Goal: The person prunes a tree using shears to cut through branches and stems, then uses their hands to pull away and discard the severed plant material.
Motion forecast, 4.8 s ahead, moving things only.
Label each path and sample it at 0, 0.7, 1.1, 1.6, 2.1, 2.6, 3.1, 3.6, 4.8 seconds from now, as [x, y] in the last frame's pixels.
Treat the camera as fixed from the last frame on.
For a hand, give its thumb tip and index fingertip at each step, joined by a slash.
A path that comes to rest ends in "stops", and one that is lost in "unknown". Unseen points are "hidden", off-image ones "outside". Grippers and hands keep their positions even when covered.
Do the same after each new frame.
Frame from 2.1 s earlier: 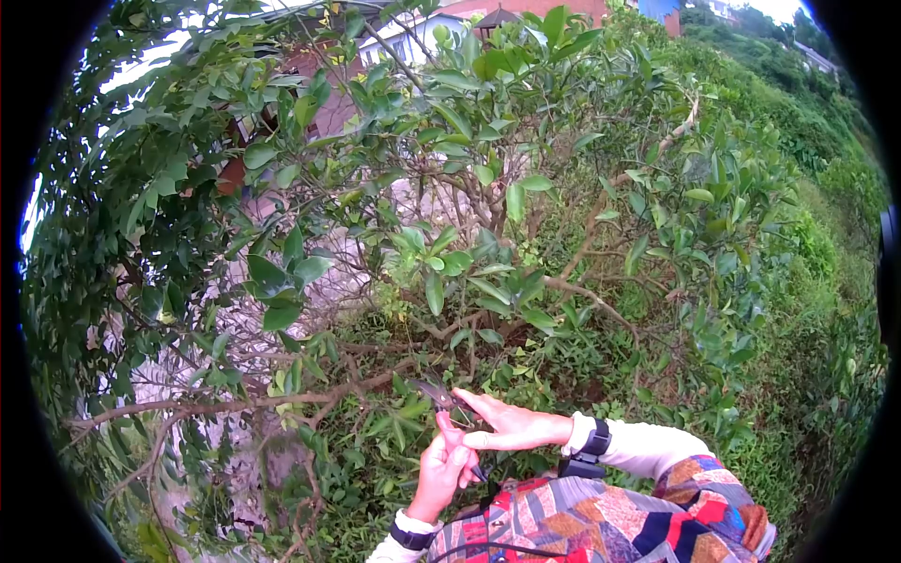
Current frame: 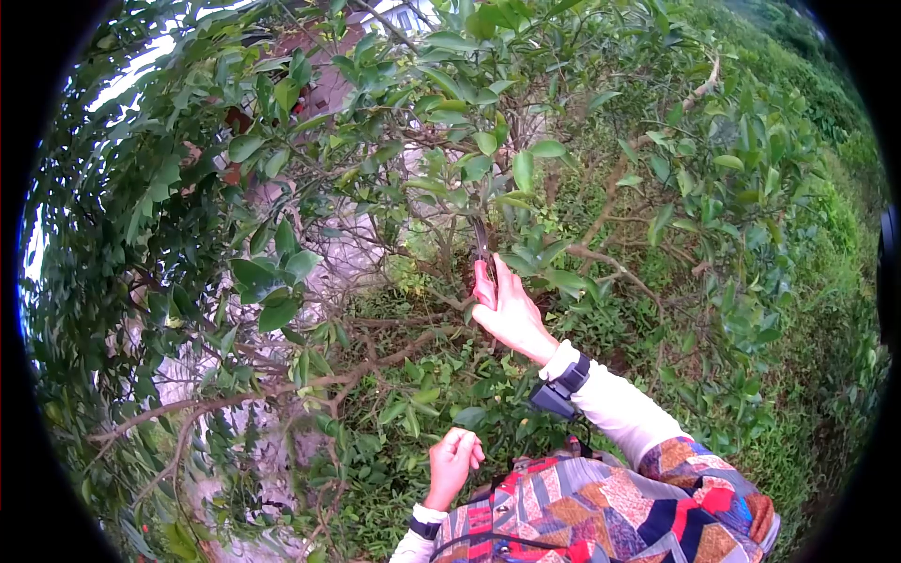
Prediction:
red and black pruning shears: [483, 262] [491, 273] [480, 283] [480, 288] [477, 291] [477, 286] [485, 287] [493, 276] [531, 217]
right hand: [478, 307]/[498, 255] [478, 300]/[490, 265] [481, 327]/[503, 266] [486, 331]/[502, 270] [482, 331]/[501, 272] [479, 323]/[497, 268] [489, 317]/[496, 272] [506, 328]/[485, 268] [544, 221]/[519, 197]

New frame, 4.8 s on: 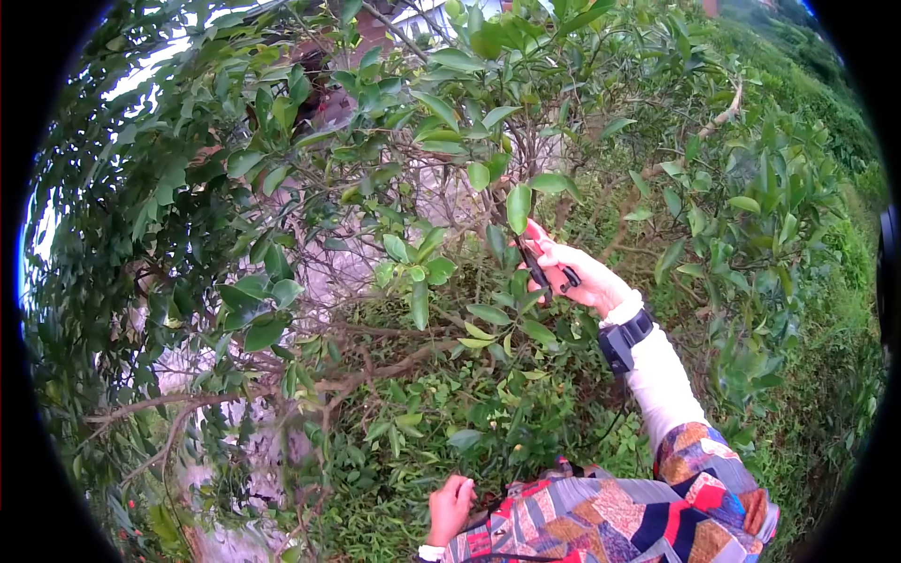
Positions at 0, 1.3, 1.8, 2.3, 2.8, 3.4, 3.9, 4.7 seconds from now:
red and black pruning shears: [531, 249] [516, 224] [515, 221] [528, 229] [523, 215] [541, 211] [545, 204] [521, 214]
left hand: [470, 478]/[471, 483] [476, 469]/[476, 472] [480, 463]/[480, 468] [478, 466]/[479, 470] [469, 471]/[466, 472] [458, 474]/[455, 476] [454, 474]/[452, 475] [466, 469]/[465, 473]
right hand: [542, 256]/[521, 227] [545, 223]/[511, 203] [537, 231]/[512, 222] [531, 234]/[515, 230] [537, 226]/[515, 225] [540, 221]/[524, 220] [548, 217]/[532, 202] [531, 232]/[517, 233]

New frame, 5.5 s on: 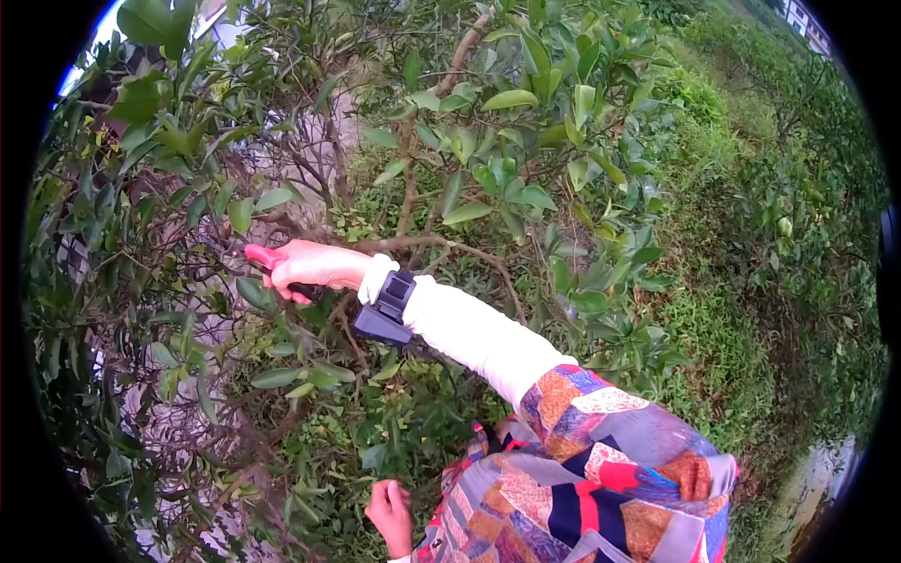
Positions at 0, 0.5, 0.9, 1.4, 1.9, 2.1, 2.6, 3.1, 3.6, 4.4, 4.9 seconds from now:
red and black pruning shears: [259, 256] [264, 264] [272, 260] [259, 267] [276, 265] [278, 291] [327, 462] [341, 493] [337, 523] [301, 264] [280, 268]
left hand: [391, 479]/[397, 483] [391, 483]/[397, 488] [389, 486]/[393, 489] [389, 484]/[392, 487] [371, 478]/[373, 477] [344, 469]/[338, 459] [363, 482]/[353, 471] [351, 492]/[346, 490] [343, 512]/[337, 504] [377, 491]/[373, 480] [381, 486]/[380, 478]
right hand: [278, 283]/[272, 285] [277, 290]/[277, 292] [279, 282]/[288, 280] [268, 291]/[258, 285] [285, 286]/[282, 277] [308, 309]/[295, 310] [364, 458]/[356, 475] [379, 499]/[329, 492] [380, 537]/[321, 525] [328, 297]/[301, 237] [302, 279]/[268, 242]

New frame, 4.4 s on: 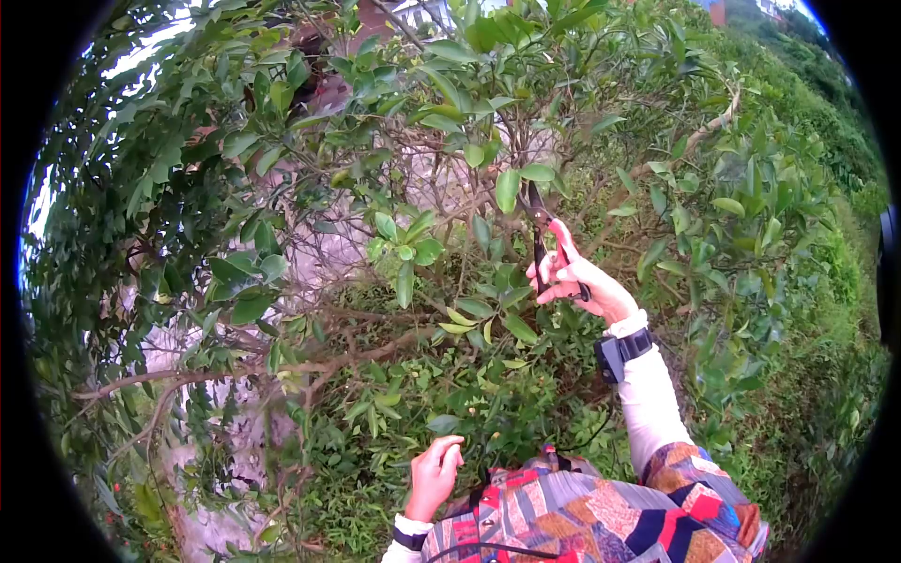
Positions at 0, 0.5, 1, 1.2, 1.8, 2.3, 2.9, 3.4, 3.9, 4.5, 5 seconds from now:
red and black pruning shears: [546, 234] [521, 227] [524, 205] [523, 200] [520, 202] [505, 189] [504, 196] [511, 201] [523, 223] [491, 376] [463, 402]
left hand: [455, 444]/[459, 434] [459, 443]/[464, 436] [462, 436]/[466, 430] [463, 438]/[467, 432] [466, 434]/[470, 430] [466, 433]/[469, 428] [465, 429]/[469, 423] [480, 426]/[483, 420] [491, 424]/[494, 419] [484, 416]/[477, 393] [459, 416]/[457, 412]
right hand: [561, 268]/[549, 216] [542, 244]/[515, 203] [536, 206]/[505, 186] [538, 199]/[512, 198] [535, 196]/[504, 182] [531, 202]/[503, 193] [532, 218]/[503, 193] [535, 221]/[519, 204] [558, 242]/[530, 216] [535, 378]/[495, 364] [498, 415]/[463, 394]

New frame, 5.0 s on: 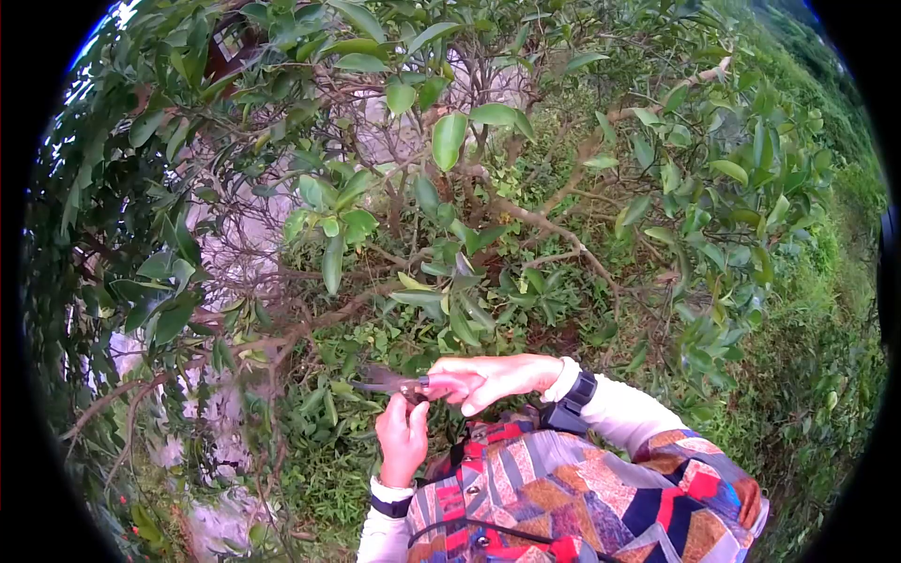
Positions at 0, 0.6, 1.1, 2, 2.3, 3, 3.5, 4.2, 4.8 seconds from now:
red and black pruning shears: [421, 387] [428, 400] [582, 152] [541, 128] [542, 120] [537, 116] [538, 117] [527, 135] [530, 127]
left hand: [419, 400]/[417, 394] [423, 392]/[424, 376] [422, 407]/[425, 395] [428, 407]/[432, 404] [427, 407]/[432, 404] [434, 401]/[439, 398] [434, 401]/[439, 398] [428, 411]/[431, 406] [428, 411]/[432, 406]
right hand: [459, 408]/[421, 379] [460, 428]/[442, 411] [567, 197]/[571, 139] [544, 130]/[537, 142] [543, 125]/[537, 135] [540, 121]/[528, 112] [535, 126]/[525, 120] [518, 145]/[513, 142] [519, 137]/[520, 142]

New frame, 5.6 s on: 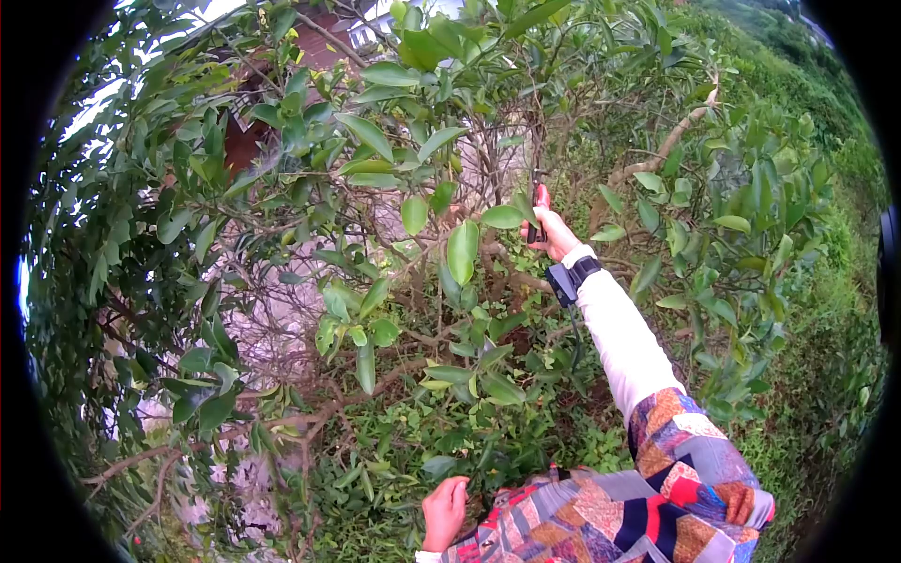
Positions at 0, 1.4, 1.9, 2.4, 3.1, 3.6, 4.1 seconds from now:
red and black pruning shears: [539, 198] [521, 230] [506, 234] [503, 228] [507, 233] [532, 233] [505, 242]
right hand: [529, 206]/[525, 210] [517, 246]/[515, 237] [511, 249]/[519, 240] [511, 240]/[521, 220] [508, 236]/[518, 227] [517, 249]/[520, 239] [511, 260]/[516, 240]

